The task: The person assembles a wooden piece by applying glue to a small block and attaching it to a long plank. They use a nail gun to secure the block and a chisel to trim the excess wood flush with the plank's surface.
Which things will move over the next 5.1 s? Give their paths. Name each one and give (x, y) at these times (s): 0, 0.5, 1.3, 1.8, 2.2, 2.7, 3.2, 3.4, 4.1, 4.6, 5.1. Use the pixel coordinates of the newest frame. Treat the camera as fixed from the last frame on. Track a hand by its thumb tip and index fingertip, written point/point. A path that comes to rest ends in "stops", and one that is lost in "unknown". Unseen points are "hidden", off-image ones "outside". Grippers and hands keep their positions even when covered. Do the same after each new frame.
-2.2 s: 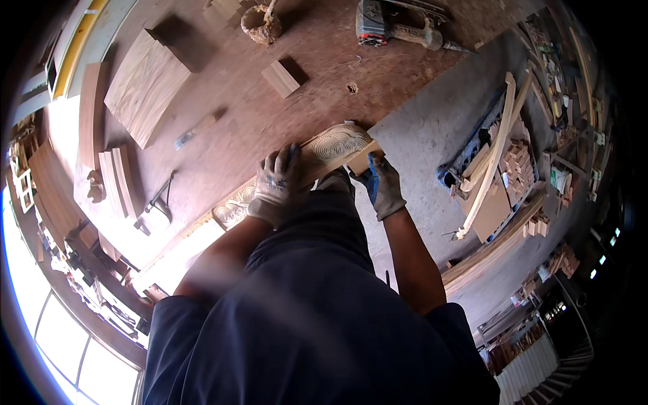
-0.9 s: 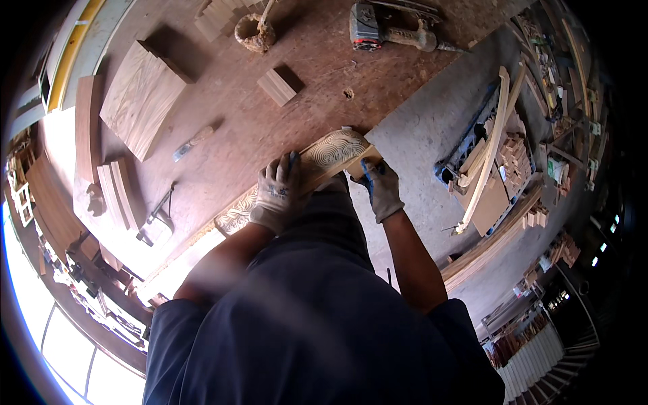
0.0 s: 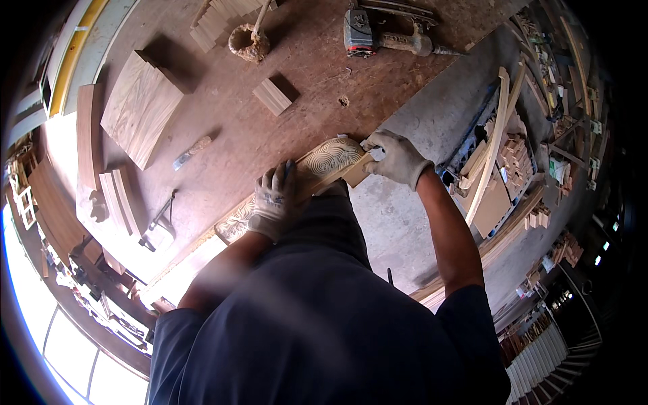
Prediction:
long carved wooden plank with attached block: (252, 211) (251, 210) (250, 214) (243, 224) (214, 241) (173, 245) (173, 245) (173, 245) (175, 221) stops
wooden-handled chisel: (193, 152) (193, 152) (193, 152) (193, 152) (193, 152) (189, 150) (303, 180) (350, 129) (327, 123) (323, 127) (318, 131)
left hand: (307, 197)/(292, 160) (309, 198)/(293, 163) (309, 197)/(293, 162) (308, 195)/(294, 160) (305, 186)/(286, 150) (214, 149)/(210, 130) (318, 190)/(313, 158) (297, 179)/(277, 146) stops
right hand: (368, 166)/(369, 147) (384, 150)/(386, 144) (382, 156)/(381, 149) (371, 159)/(366, 153) (382, 156)/(387, 153) (355, 168)/(361, 175) (328, 170)/(326, 153) (368, 128)/(373, 118) (345, 123)/(349, 112) (343, 126)/(348, 115) (340, 128)/(343, 116)

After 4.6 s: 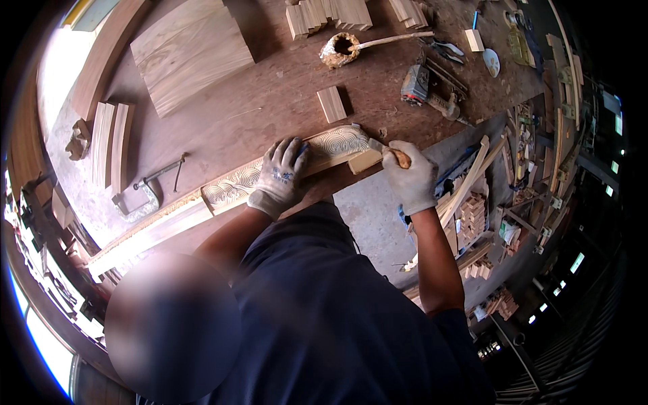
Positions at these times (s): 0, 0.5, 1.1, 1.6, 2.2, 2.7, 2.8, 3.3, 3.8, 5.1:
long carved wooden plank with attached block: (234, 187) (232, 190) (230, 190) (230, 192) (230, 195) (234, 200) (234, 198) (246, 199) (248, 200) (230, 197)
wooden-handled chisel: (388, 151) (384, 152) (382, 153) (381, 157) (388, 150) (412, 143) (406, 148) (418, 147) (403, 150) (384, 150)
right hand: (388, 153)/(392, 146) (384, 154)/(390, 146) (382, 156)/(387, 147) (382, 160)/(385, 148) (387, 151)/(387, 142) (421, 149)/(418, 141) (413, 157)/(413, 147) (408, 149)/(414, 134) (401, 164)/(402, 148) (383, 153)/(382, 146)

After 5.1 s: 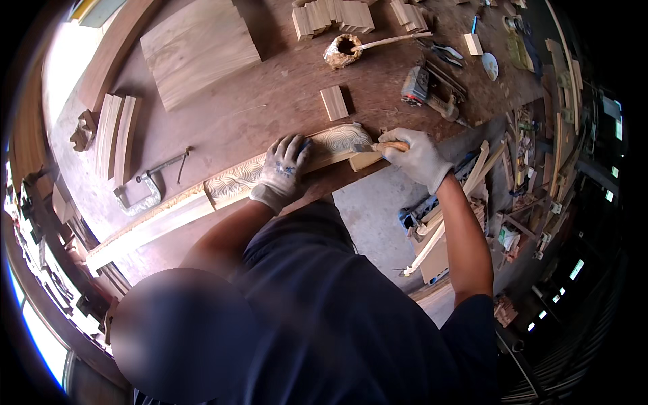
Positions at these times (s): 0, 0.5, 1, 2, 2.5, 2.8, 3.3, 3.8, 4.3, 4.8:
wooden-handled chisel: (384, 146) (382, 145) (413, 133) (392, 144) (386, 150) (386, 151) (386, 151) (387, 127) (396, 152) (391, 189)
left hand: (316, 177)/(310, 143) (318, 179)/(311, 143) (318, 179)/(311, 141) (317, 179)/(311, 142) (318, 178)/(311, 143) (318, 177)/(311, 143) (318, 176)/(312, 143) (310, 176)/(308, 143) (311, 175)/(307, 141) (366, 199)/(368, 185)
right hand: (383, 150)/(382, 143) (383, 148)/(382, 141) (419, 136)/(418, 130) (398, 147)/(398, 139) (392, 152)/(393, 143) (391, 157)/(388, 144) (392, 157)/(386, 146) (402, 124)/(396, 126) (404, 169)/(400, 152) (398, 194)/(392, 183)

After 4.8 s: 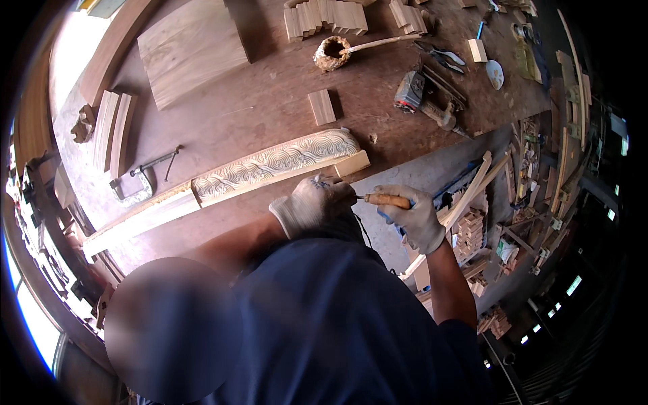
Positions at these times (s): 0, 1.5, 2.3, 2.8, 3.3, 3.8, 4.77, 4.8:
wooden-handled chisel: (375, 198) (380, 157) (387, 159) (376, 170) (379, 154) (378, 154) (374, 177) (385, 174)
left hand: (348, 207)/(352, 193) (296, 179)/(288, 141) (310, 185)/(308, 148) (325, 184)/(331, 172) (294, 162)/(288, 142) (293, 162)/(288, 142) (322, 189)/(329, 174) (318, 187)/(324, 172)
right hand: (382, 204)/(376, 192) (375, 157)/(375, 152) (388, 152)/(383, 153) (379, 159)/(375, 163) (373, 153)/(373, 149) (372, 157)/(373, 148) (384, 166)/(379, 171) (387, 163)/(383, 167)

